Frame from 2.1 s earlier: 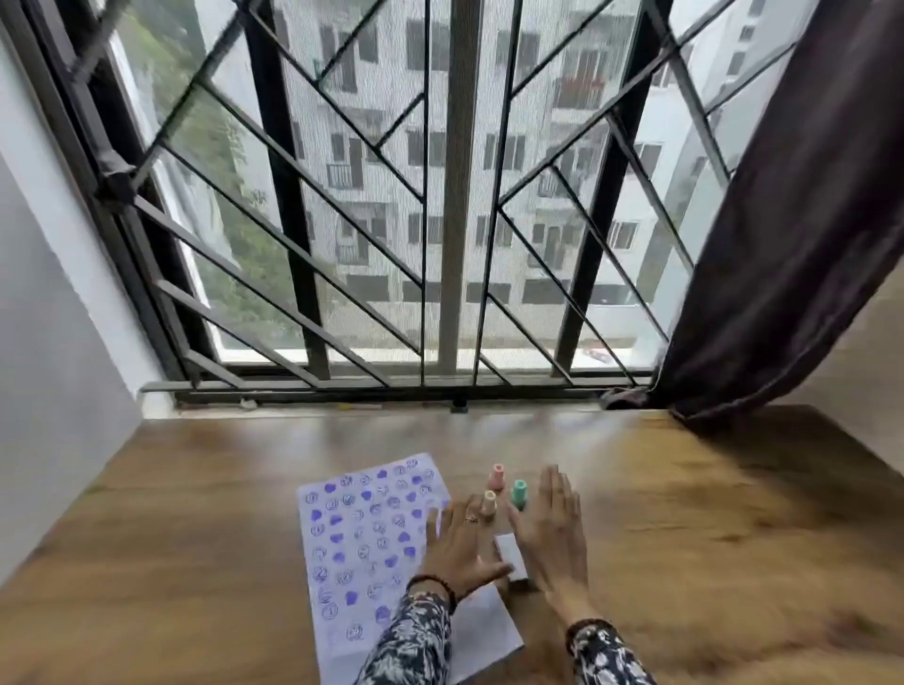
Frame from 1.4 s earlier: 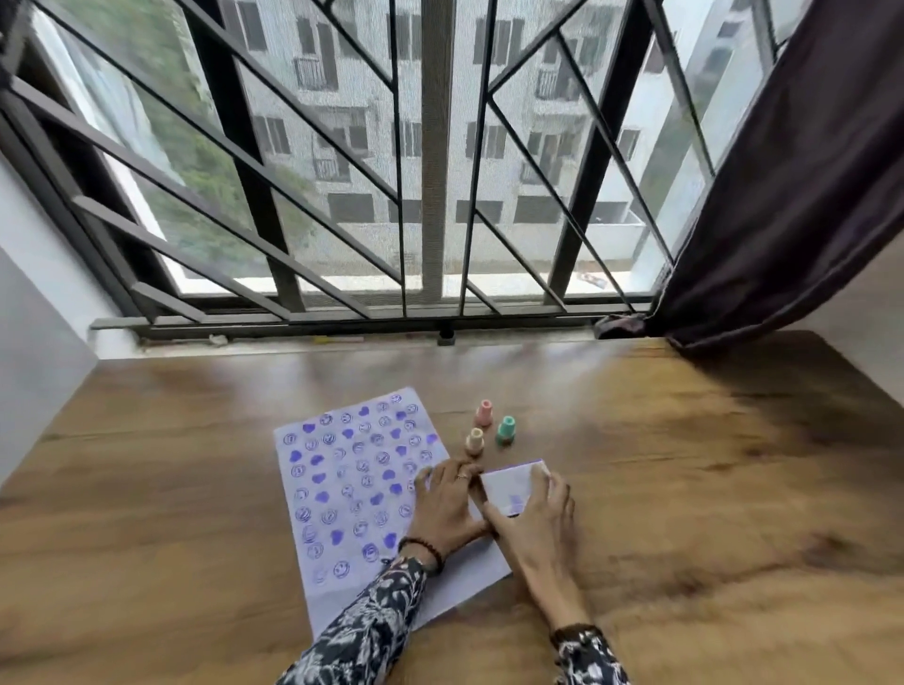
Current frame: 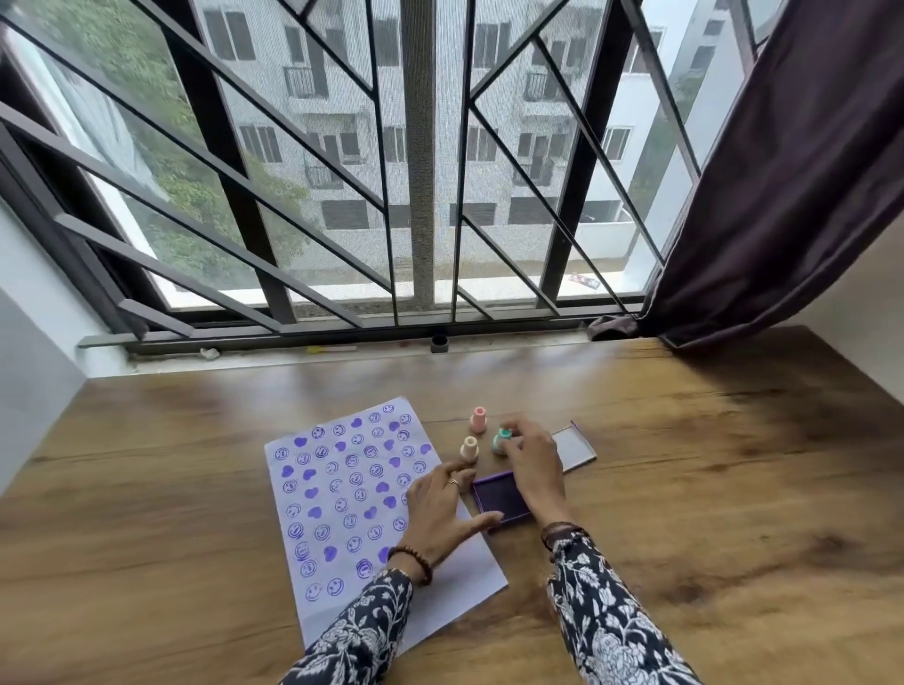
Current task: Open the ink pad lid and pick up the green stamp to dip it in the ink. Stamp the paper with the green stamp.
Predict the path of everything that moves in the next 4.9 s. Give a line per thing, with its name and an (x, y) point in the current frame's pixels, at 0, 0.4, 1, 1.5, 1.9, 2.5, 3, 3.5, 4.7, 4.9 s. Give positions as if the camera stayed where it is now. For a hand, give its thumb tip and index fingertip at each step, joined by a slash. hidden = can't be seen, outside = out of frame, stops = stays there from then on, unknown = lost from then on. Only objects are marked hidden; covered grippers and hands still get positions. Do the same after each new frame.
green stamp: (501, 441) (504, 463) (506, 492) (498, 505) (496, 495) (465, 519) (463, 512) (464, 509) (500, 475) (492, 469)
green stamp's cap: hidden (490, 464) (466, 482) (466, 482) (464, 483) (410, 490) (410, 493) (408, 492) (478, 469) (480, 468)
left hand: (501, 509)/(476, 467) (493, 480)/(492, 458) (468, 489)/(466, 476) (471, 484)/(468, 485) (468, 486)/(466, 482) (409, 495)/(405, 489) (411, 499)/(407, 491) (407, 495)/(407, 488) (474, 474)/(482, 471) (473, 466)/(485, 469)
right hand: (503, 438)/(500, 426) (508, 462)/(499, 451) (510, 484)/(513, 487) (496, 496)/(497, 488) (497, 500)/(495, 498) (455, 520)/(459, 505) (461, 508)/(462, 496) (461, 516)/(473, 515) (497, 481)/(495, 469) (496, 476)/(489, 460)

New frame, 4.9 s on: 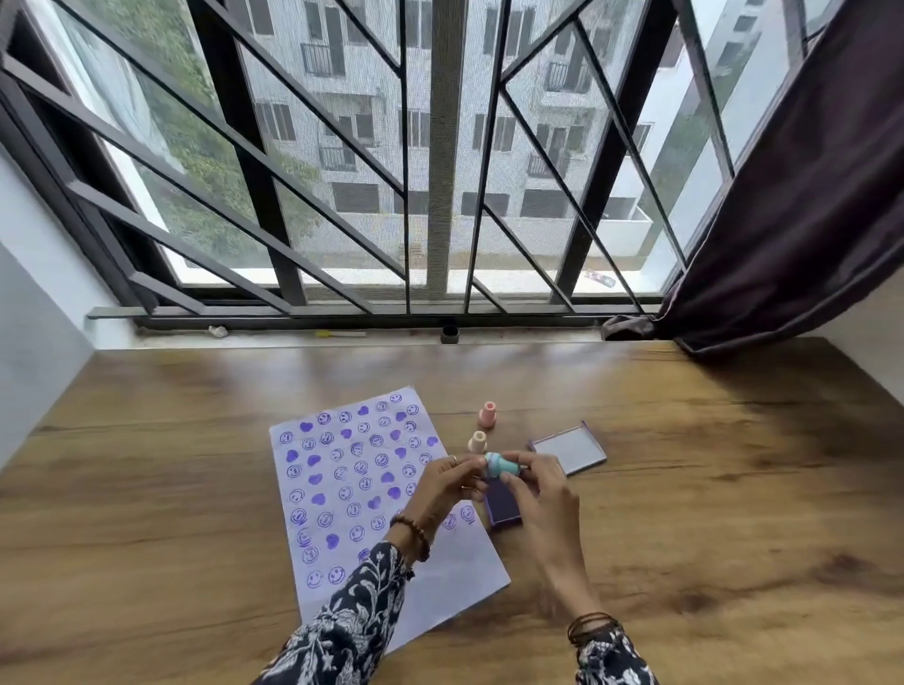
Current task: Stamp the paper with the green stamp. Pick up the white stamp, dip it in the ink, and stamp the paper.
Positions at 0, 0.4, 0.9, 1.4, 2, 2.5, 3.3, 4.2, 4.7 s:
green stamp: (501, 466) (498, 454) (514, 426) (508, 433) (464, 434) stops
white stamp: (477, 443) (477, 443) (477, 443) (472, 447) (461, 450) (501, 461) (520, 482) (503, 491) (438, 522)
white stamp's cap: hidden hidden hidden hidden hidden (491, 464) (483, 487) (460, 471) (330, 534)
left hand: (482, 462)/(494, 466) (480, 455)/(490, 453) (474, 455)/(459, 430) (478, 448)/(468, 436) (466, 455)/(463, 444) (504, 472)/(499, 458) (494, 495)/(488, 474) (466, 476)/(470, 467) (336, 541)/(340, 524)
right hand: (506, 474)/(500, 457) (498, 460)/(498, 448) (514, 423)/(517, 411) (512, 425)/(510, 416) (485, 429)/(478, 418) (506, 455)/(500, 446) (519, 476)/(518, 477) (498, 495)/(511, 503) (446, 516)/(434, 526)

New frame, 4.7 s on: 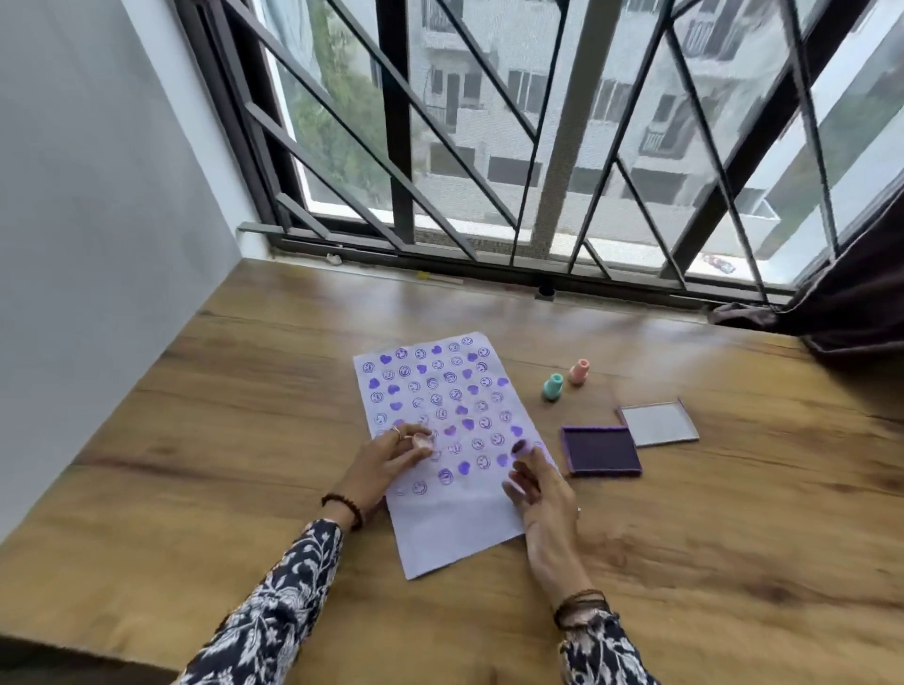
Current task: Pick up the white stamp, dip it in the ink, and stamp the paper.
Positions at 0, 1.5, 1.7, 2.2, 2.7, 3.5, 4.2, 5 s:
white stamp: (523, 452) (450, 513) (484, 470) (508, 454) (611, 434) (596, 434) (555, 461) (465, 506)
white stamp's cap: (422, 442) (418, 455) (433, 470) (479, 468) (554, 452) (563, 447) (476, 446) (419, 465)
left hand: (428, 448)/(431, 436) (431, 465)/(427, 442) (443, 489)/(441, 458) (488, 487)/(487, 458) (566, 476)/(573, 453) (573, 471)/(584, 451) (484, 457)/(485, 431) (430, 475)/(430, 449)
right hand: (530, 449)/(518, 454) (440, 516)/(448, 517) (483, 471)/(479, 468) (506, 453)/(510, 441) (605, 430)/(608, 433) (605, 422)/(600, 418) (561, 461)/(541, 455) (467, 509)/(460, 505)

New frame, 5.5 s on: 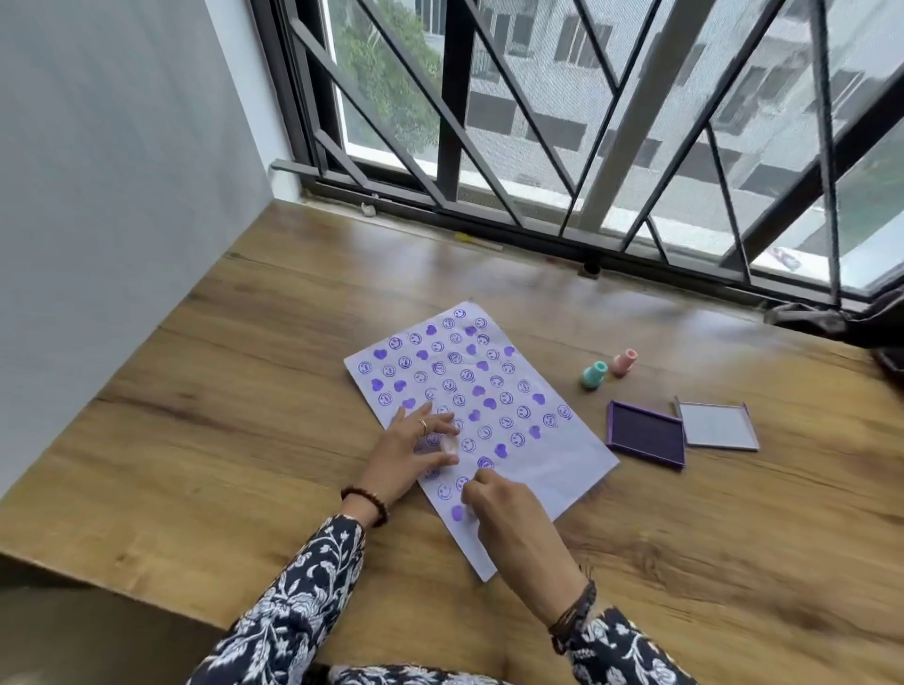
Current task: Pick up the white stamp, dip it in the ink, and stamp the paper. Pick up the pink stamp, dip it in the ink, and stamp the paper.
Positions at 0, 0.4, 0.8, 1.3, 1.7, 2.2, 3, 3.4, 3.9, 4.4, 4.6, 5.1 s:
white stamp: (485, 494) (479, 496) (528, 464) (540, 459) (563, 456) (606, 405) (611, 371) stops
pink stamp: (624, 362) (624, 362) (624, 362) (624, 362) (624, 362) (624, 362) (627, 359) (648, 370) (641, 398) (646, 412) (658, 417) (678, 436)
white stamp's cap: (446, 442) (446, 443) (473, 451) (528, 462) (554, 457) hidden hidden hidden hidden hidden hidden hidden
yellow smiley stamp cap: hidden hidden hidden hidden hidden hidden hidden hidden (628, 392) (623, 402) (604, 403) (618, 408)
left hand: (458, 455)/(459, 428) (456, 458)/(457, 429) (485, 466)/(483, 430) (533, 480)/(537, 443) (557, 478)/(558, 446) (587, 426)/(581, 384) (595, 402)/(571, 348) (604, 395)/(578, 337) (635, 410)/(642, 372) (628, 422)/(629, 390) (609, 418)/(611, 396) (626, 409)/(622, 404)
right hand: (497, 502)/(474, 500) (482, 497)/(468, 495) (532, 469)/(527, 455) (549, 472)/(550, 451) (568, 462)/(573, 447) (607, 404)/(609, 392) (635, 370)/(630, 341) (643, 366)/(650, 356) (647, 402)/(639, 385) (658, 411)/(631, 407) (669, 422)/(658, 425) (674, 430)/(676, 432)

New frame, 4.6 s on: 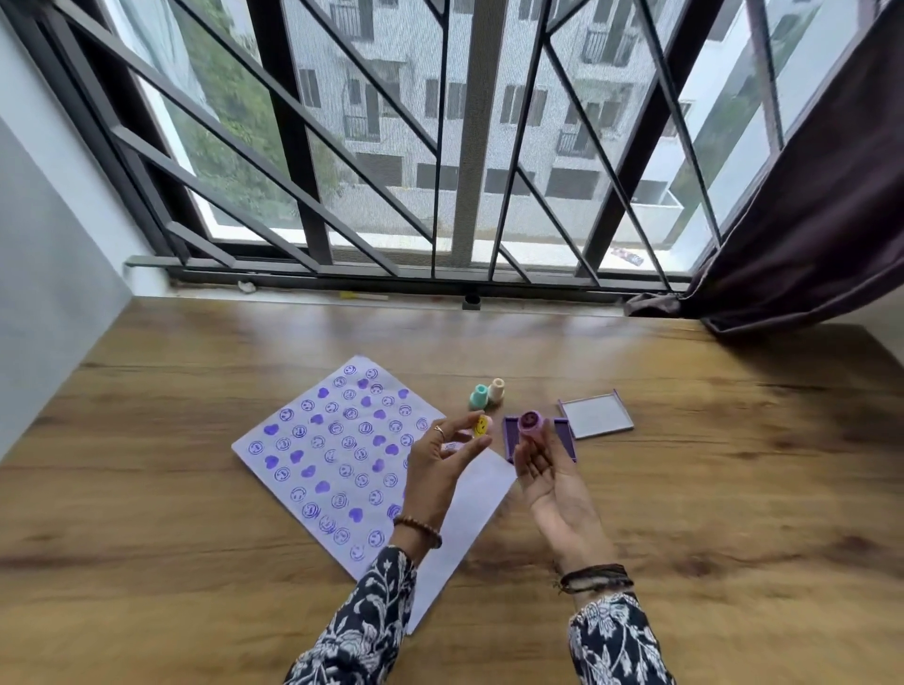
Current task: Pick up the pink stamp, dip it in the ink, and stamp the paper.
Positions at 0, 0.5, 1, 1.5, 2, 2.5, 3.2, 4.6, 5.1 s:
pink stamp: (531, 424) (559, 435) (547, 443) (550, 437) (434, 527) (407, 537) (412, 527) (500, 438) (523, 379)
yellow smiley stamp cap: (482, 424) (504, 423) (507, 419) (494, 417) (376, 476) (373, 483) (372, 479) (489, 435) hidden
left hand: (490, 437)/(485, 416) (510, 423)/(508, 419) (512, 419)/(511, 418) (501, 420)/(500, 414) (386, 481)/(383, 468) (383, 486)/(381, 473) (379, 479)/(376, 472) (488, 442)/(486, 437) (520, 459)/(500, 398)
right hand: (541, 425)/(530, 431) (554, 430)/(557, 431) (544, 432)/(547, 434) (545, 443)/(549, 443) (424, 522)/(427, 517) (403, 525)/(407, 527) (408, 530)/(410, 531) (501, 438)/(498, 438) (527, 374)/(531, 353)

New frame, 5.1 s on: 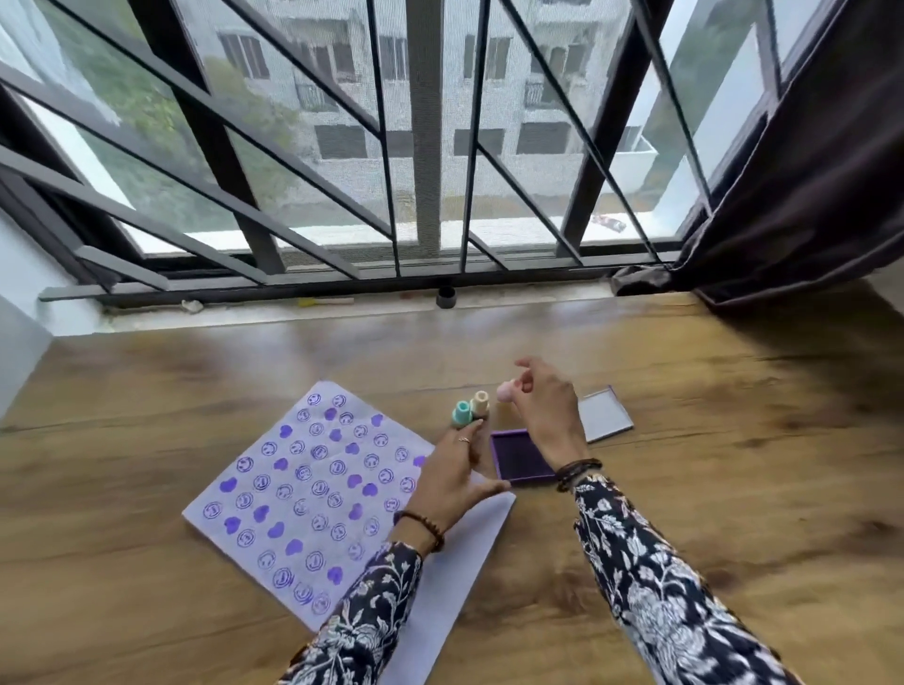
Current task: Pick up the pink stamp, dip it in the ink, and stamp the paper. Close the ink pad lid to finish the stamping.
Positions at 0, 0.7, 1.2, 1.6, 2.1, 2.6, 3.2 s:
white ink pad lid: (600, 415) (585, 417) (567, 441) (530, 452) (524, 456) (519, 450) (521, 444)
left hand: (513, 482)/(485, 413) (511, 492)/(482, 443) (512, 494)/(481, 451) (515, 492)/(481, 455) (511, 486)/(482, 457) (506, 486)/(483, 450) (505, 498)/(506, 442)
right hand: (512, 384)/(514, 359) (587, 431)/(632, 415) (572, 441)/(574, 427) (519, 477)/(522, 457) (500, 476)/(536, 448) (492, 468)/(532, 441) (499, 461)/(534, 438)

